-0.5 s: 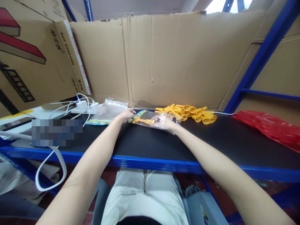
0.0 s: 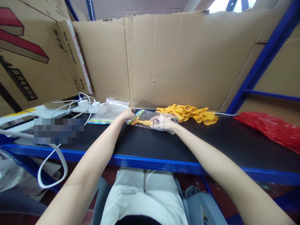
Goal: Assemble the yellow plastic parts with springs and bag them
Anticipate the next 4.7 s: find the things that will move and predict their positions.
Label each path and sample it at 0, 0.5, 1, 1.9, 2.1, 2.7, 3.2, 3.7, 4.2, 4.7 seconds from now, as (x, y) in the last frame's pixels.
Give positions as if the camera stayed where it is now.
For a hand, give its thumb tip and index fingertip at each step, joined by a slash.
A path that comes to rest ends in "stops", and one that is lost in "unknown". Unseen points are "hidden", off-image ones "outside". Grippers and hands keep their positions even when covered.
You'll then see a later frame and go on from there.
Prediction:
yellow plastic hammer-shaped part: hidden hidden hidden hidden hidden (161, 111) (162, 111) (163, 106) (164, 119) (153, 116)
left hand: (132, 118)/(135, 112) (100, 105)/(88, 100) (92, 105)/(79, 104) (141, 114)/(137, 110) (140, 114)/(136, 110) (137, 114)/(133, 111) stops
right hand: (151, 127)/(150, 122) (150, 126)/(150, 123) (150, 126)/(149, 123) (161, 113)/(158, 116) (168, 111)/(163, 112) (162, 116)/(160, 117) (165, 111)/(167, 111) (168, 105)/(170, 103) (168, 114)/(169, 114) (159, 115)/(159, 113)

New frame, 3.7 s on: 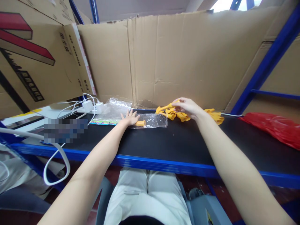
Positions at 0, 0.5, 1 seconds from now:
yellow plastic hammer-shaped part: (166, 107) (168, 119) (156, 117)
right hand: (172, 105)/(173, 104) (171, 115)/(173, 114) (162, 116)/(162, 114)

